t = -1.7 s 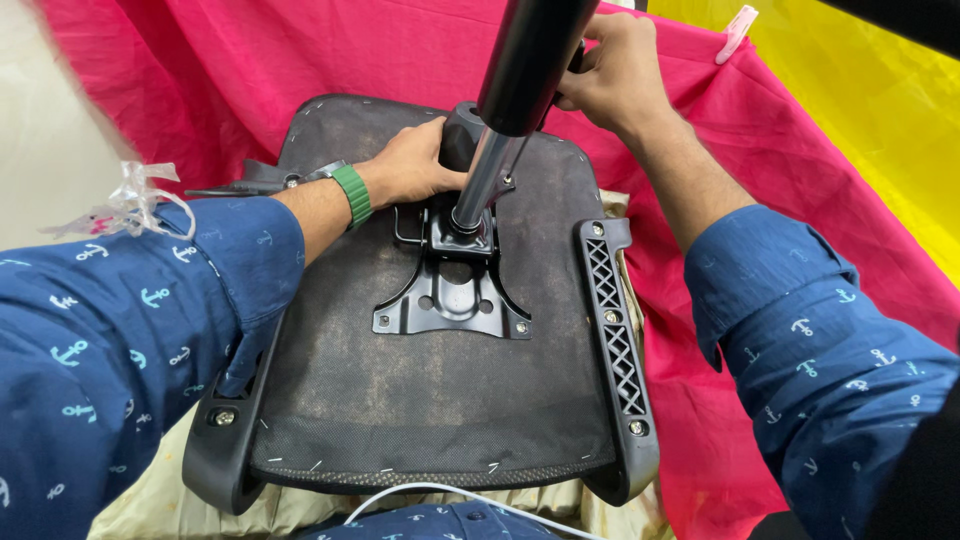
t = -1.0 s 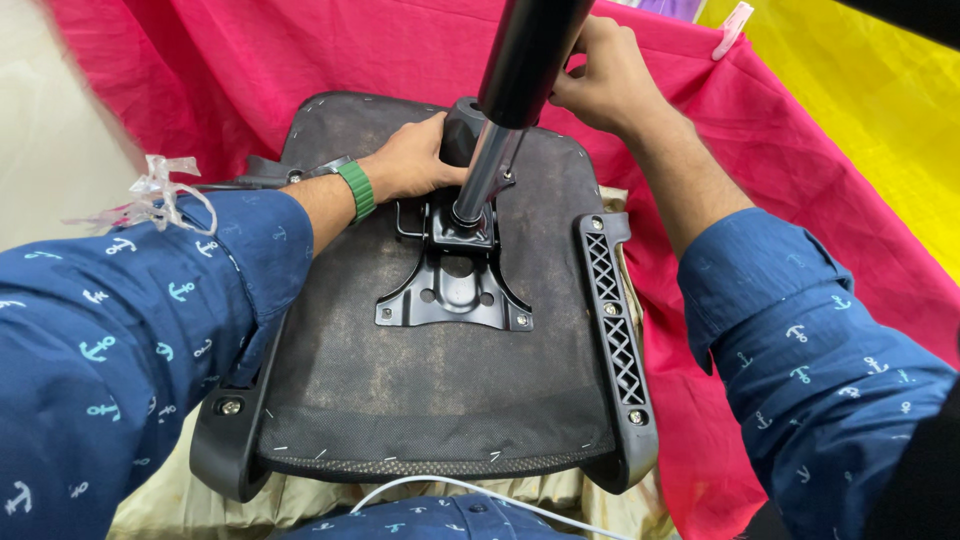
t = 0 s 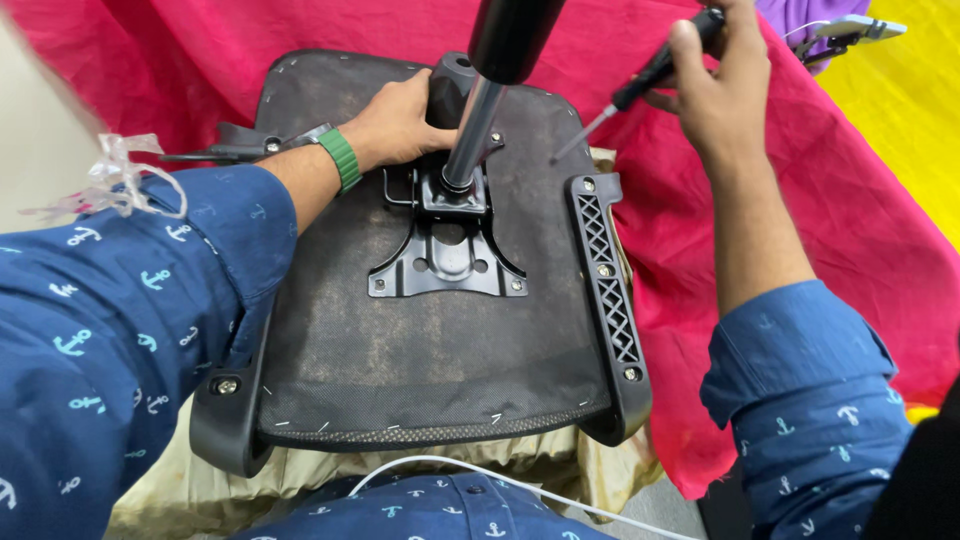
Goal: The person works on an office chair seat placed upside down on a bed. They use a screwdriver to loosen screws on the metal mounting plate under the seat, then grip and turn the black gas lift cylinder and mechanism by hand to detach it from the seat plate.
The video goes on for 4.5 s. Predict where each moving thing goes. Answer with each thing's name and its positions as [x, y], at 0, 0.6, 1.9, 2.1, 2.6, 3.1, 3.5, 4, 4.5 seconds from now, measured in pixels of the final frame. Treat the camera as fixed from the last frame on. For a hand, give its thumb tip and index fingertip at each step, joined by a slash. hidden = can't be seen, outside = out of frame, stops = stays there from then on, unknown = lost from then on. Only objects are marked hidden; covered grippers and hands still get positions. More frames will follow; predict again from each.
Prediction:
black-handled screwdriver: [638, 85] [677, 331] hidden hidden [671, 274] [553, 265] [559, 238] [559, 197] [545, 244]
small metal screw: hidden hidden hidden hidden hidden [485, 214] [417, 140] [369, 128] hidden
left hand: [488, 143]/[445, 92] [406, 49]/[395, 25] [538, 332]/[548, 318] [530, 327]/[544, 314] [502, 260]/[514, 239] [482, 238]/[495, 191] [419, 155]/[420, 127] [366, 114]/[368, 108] [355, 175]/[358, 168]
right hand: [673, 28]/outside [642, 279]/[655, 296] [605, 355]/[616, 360] [613, 349]/[621, 351] [620, 231]/[625, 225] [496, 224]/[496, 217] [533, 156]/[520, 168] [513, 152]/[513, 142] [493, 200]/[501, 204]

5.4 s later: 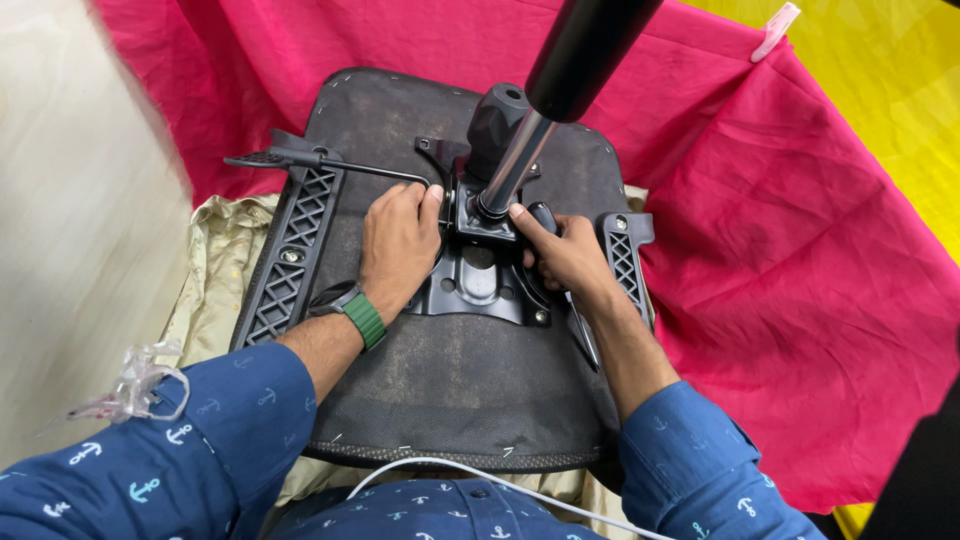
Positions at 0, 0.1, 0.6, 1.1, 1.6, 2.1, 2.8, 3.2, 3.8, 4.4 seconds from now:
black-handled screwdriver: [562, 278] [559, 281] [560, 278] [563, 291] [562, 292] [562, 292] [557, 293] [557, 295] [568, 303] [603, 134]
small metal screw: hidden hidden hidden [401, 257] [404, 261] [419, 265] hidden hidden [414, 118] hidden
left hand: [436, 186]/[423, 213] [437, 186]/[422, 215] [430, 194]/[416, 213] [423, 275]/[421, 256] [419, 274]/[422, 256] [429, 270]/[432, 252] [420, 146]/[407, 133] [426, 132]/[423, 135] [436, 119]/[422, 122] [467, 172]/[466, 145]
right hand: [514, 207]/[528, 249] [514, 210]/[530, 253] [514, 211]/[524, 242] [506, 270]/[527, 265] [514, 271]/[529, 268] [516, 273]/[526, 276] [507, 273]/[521, 281] [509, 278]/[522, 284] [519, 266]/[529, 278] [613, 93]/[631, 79]

